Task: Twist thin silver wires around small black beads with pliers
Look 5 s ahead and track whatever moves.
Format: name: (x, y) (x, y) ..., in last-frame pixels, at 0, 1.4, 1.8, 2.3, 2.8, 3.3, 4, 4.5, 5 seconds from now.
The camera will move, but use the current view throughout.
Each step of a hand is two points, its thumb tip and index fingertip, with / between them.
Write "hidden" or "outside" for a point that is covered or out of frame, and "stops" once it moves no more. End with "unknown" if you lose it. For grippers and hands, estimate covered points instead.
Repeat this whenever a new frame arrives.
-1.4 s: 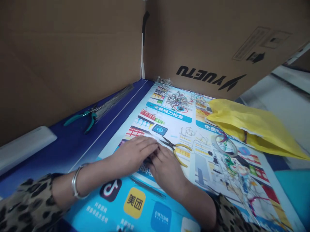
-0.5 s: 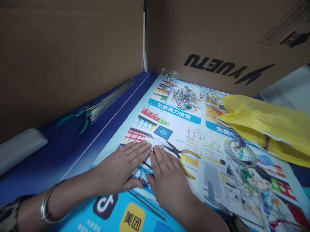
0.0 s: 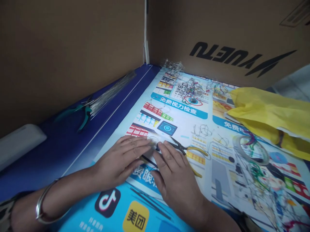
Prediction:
silver wire flower frame: (154, 155) (158, 156) (156, 156) (153, 152) (155, 152) (162, 153) stops
left hand: (141, 161)/(154, 148) (145, 166)/(156, 145) (146, 172)/(154, 145) (146, 172)/(153, 147) (151, 165)/(162, 143) (152, 165)/(165, 143) (146, 159)/(161, 145) (139, 150)/(153, 143) (141, 140)/(147, 135)
right hand: (154, 169)/(152, 154) (157, 167)/(163, 140) (153, 170)/(162, 141) (152, 171)/(156, 147) (155, 168)/(162, 143) (193, 142)/(187, 137) (209, 141)/(207, 143) (206, 142)/(204, 144) (190, 147)/(184, 144)

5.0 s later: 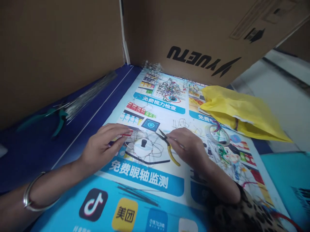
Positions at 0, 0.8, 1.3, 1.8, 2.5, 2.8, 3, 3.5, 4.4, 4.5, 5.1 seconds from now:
left hand: (124, 138)/(131, 133) (128, 146)/(137, 137) (122, 142)/(137, 136) (122, 140)/(138, 133) (135, 157)/(142, 138) (128, 157)/(142, 135) (125, 158)/(143, 136) (123, 146)/(143, 135) (130, 144)/(137, 131) (130, 143)/(136, 131) (131, 148)/(140, 138)
right hand: (170, 139)/(166, 138) (159, 152)/(154, 137) (162, 150)/(154, 136) (161, 149)/(153, 137) (152, 159)/(146, 141) (156, 158)/(146, 138) (157, 157)/(145, 135) (160, 156)/(149, 132) (154, 153)/(153, 131) (152, 155)/(152, 132) (152, 156)/(151, 133)

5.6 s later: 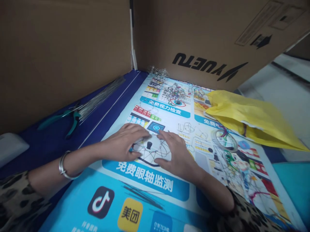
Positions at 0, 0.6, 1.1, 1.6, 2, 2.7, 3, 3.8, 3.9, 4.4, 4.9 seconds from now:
left hand: (139, 153)/(151, 138) (140, 145)/(147, 134) (146, 160)/(156, 146) (146, 162)/(158, 148) (145, 160)/(157, 147) (132, 133)/(137, 131) (133, 148)/(137, 148) (135, 160)/(137, 161) (135, 160)/(137, 160) (133, 159)/(136, 160) (134, 148)/(142, 142)
right hand: (158, 159)/(159, 131) (170, 145)/(164, 134) (167, 143)/(159, 134) (162, 135)/(157, 132) (166, 138)/(159, 133) (176, 137)/(169, 133) (159, 153)/(156, 143) (160, 160)/(151, 144) (160, 160)/(151, 143) (161, 160)/(151, 144) (165, 143)/(158, 134)

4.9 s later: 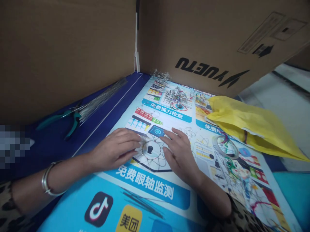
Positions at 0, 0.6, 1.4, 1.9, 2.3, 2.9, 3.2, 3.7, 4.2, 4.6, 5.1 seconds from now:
left hand: (135, 152)/(143, 146) (141, 162)/(150, 150) (138, 161)/(148, 148) (139, 161)/(147, 149) (139, 162)/(148, 146) (139, 162)/(149, 146) (136, 157)/(147, 146) (134, 155)/(142, 152) (133, 160)/(132, 163) (130, 164)/(129, 167) (133, 175)/(135, 172)
right hand: (166, 148)/(160, 139) (155, 145)/(150, 137) (154, 147)/(154, 136) (154, 146)/(152, 136) (149, 151)/(152, 135) (163, 141)/(161, 129) (171, 154)/(167, 142) (179, 161)/(171, 159) (164, 184)/(156, 173) (159, 181)/(154, 169) (157, 182)/(154, 169)

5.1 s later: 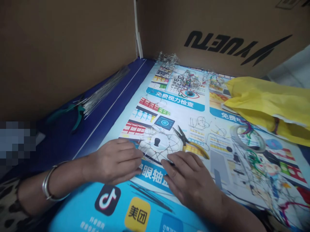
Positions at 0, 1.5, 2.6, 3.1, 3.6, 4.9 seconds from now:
left hand: (139, 169)/(141, 165) (146, 159)/(155, 143) (159, 145)/(168, 134) (157, 141)/(172, 139) (157, 140)/(170, 139) (130, 129)/(138, 131)
right hand: (165, 176)/(161, 163) (166, 176)/(161, 163) (171, 182)/(162, 162) (172, 183)/(162, 162) (173, 184)/(163, 164) (167, 206)/(158, 190)

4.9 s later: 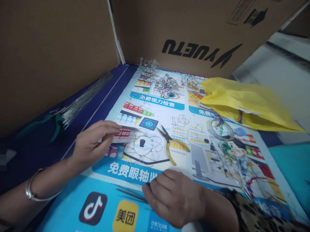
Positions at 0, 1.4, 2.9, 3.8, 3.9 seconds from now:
left hand: (112, 133)/(121, 135) (114, 142)/(125, 142) (116, 143)/(125, 144) (121, 170)/(136, 168) (121, 169)/(135, 167)
right hand: (152, 201)/(143, 188) (147, 190)/(143, 171) (147, 189)/(143, 170) (147, 186)/(142, 171) (147, 187)/(142, 171)

